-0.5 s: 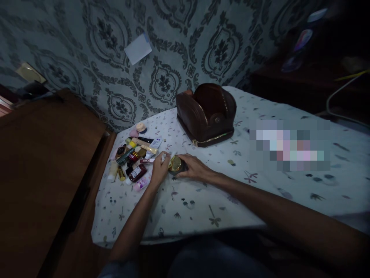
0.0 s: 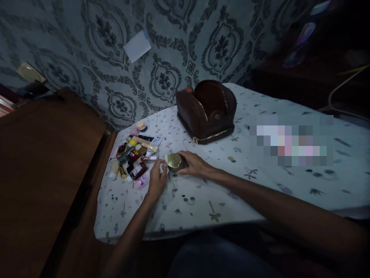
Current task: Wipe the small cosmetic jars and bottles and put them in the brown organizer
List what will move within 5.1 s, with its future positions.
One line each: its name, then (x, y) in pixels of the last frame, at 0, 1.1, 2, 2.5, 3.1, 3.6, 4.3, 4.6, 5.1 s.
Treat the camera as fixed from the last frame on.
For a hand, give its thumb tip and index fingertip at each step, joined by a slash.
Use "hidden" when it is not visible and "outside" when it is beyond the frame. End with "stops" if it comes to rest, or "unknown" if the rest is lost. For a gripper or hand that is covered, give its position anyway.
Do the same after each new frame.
frosted jar with gold lid: (175, 162) hidden (175, 161) (177, 160) (183, 161) (180, 164) (177, 162) (175, 162) (179, 160)
white wipe: (162, 167) (181, 156) (161, 167) (172, 161) (181, 164) (169, 157) (169, 158) (161, 154) (174, 160)
left hand: (166, 162)/(167, 166) (184, 154)/(182, 155) (167, 163)/(167, 156) (169, 162)/(173, 156) (183, 162)/(184, 159) (174, 153)/(176, 153) (169, 155)/(176, 151) (161, 152)/(164, 149) (176, 157)/(178, 157)
right hand: (176, 173)/(174, 157) (178, 171)/(177, 142) (173, 168)/(171, 155) (176, 166)/(171, 153) (184, 169)/(184, 158) (184, 171)/(182, 158) (182, 170)/(180, 156) (181, 169)/(180, 156) (180, 170)/(177, 156)

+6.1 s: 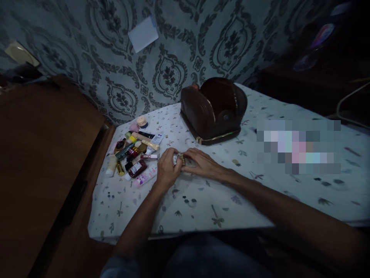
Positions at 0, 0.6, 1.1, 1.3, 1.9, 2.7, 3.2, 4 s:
frosted jar with gold lid: (180, 160) (177, 164) (175, 164) (180, 165) (176, 166) (179, 165) (177, 167) (174, 171)
white wipe: (175, 159) (166, 156) (168, 157) (169, 158) (171, 160) (171, 163) (166, 162) (163, 162)
left hand: (177, 157)/(180, 156) (171, 148)/(173, 157) (160, 134)/(162, 143) (178, 147)/(179, 152) (171, 162)/(178, 154) (174, 161)/(176, 160) (172, 159)/(172, 159) (168, 158)/(167, 162)
right hand: (180, 169)/(180, 159) (180, 173)/(178, 158) (180, 173)/(178, 159) (180, 173)/(179, 160) (181, 173)/(178, 159) (181, 174)/(178, 158) (180, 175)/(177, 161) (181, 179)/(173, 162)

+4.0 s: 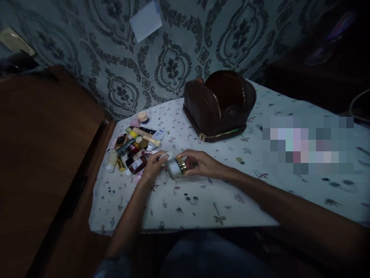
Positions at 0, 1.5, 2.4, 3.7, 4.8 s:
frosted jar with gold lid: (176, 168) (182, 147) (179, 157) (182, 151) (183, 152)
white wipe: (165, 158) (172, 162) (162, 159) (168, 160) hidden
left hand: (171, 155)/(169, 158) (172, 157)/(168, 157) (164, 153)/(162, 153) (171, 156)/(169, 155) unknown
right hand: (183, 176)/(176, 159) (185, 155)/(186, 142) (183, 156)/(179, 151) (188, 154)/(185, 146) (189, 154)/(184, 147)

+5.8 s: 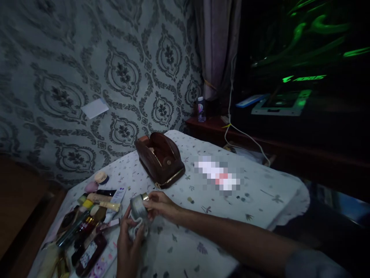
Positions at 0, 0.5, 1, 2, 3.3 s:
frosted jar with gold lid: (140, 205) (140, 213) (139, 211) (140, 212) (149, 159)
white wipe: (136, 228) (137, 232) (134, 233) (129, 226) (128, 224)
left hand: (139, 222)/(137, 225) (145, 223)/(132, 206) (140, 224)/(132, 216) (131, 217)/(133, 212) (129, 215)/(134, 223)
right hand: (143, 202)/(146, 201) (142, 211)/(140, 203) (142, 221)/(142, 208) (141, 225)/(140, 205) (144, 171)/(147, 152)

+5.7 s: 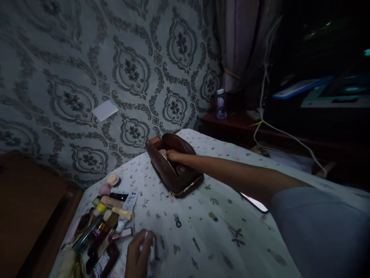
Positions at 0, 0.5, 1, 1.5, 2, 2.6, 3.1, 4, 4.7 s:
white wipe: (151, 247) (151, 248) (148, 250) (142, 244) (143, 259) hidden hidden hidden hidden
small jar with yellow lid: (101, 208) (101, 208) (101, 208) (101, 208) (101, 208) (101, 208) (116, 213) (153, 227) (153, 224)
left hand: (150, 236)/(151, 240) (152, 234)/(151, 245) (148, 232)/(148, 250) (148, 239)/(153, 234) (140, 251)/(146, 243) (80, 205)/(85, 204) (105, 209)/(99, 205) (144, 244)/(142, 232) (102, 234)/(100, 223)

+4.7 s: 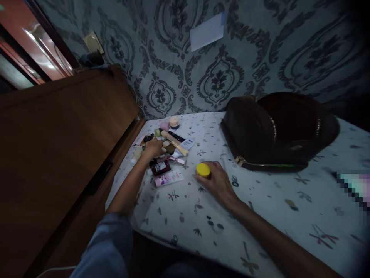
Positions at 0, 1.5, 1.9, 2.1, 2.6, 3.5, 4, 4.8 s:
small jar with yellow lid: (203, 171) (197, 165) (199, 167) (201, 166) (201, 166) (200, 169) (199, 169) (196, 170)
left hand: (163, 152)/(162, 146) (190, 163)/(196, 153) (194, 164)/(199, 157) (194, 163)/(196, 153) (192, 167)/(193, 153) (203, 174)/(209, 162) (207, 175)/(214, 169) (195, 168)/(196, 167)
right hand: (196, 173)/(199, 167) (197, 172)/(200, 159) (199, 174)/(200, 165) (200, 173)/(202, 165) (201, 173)/(202, 165) (199, 175)/(197, 158) (201, 176)/(204, 153) (197, 179)/(194, 163)

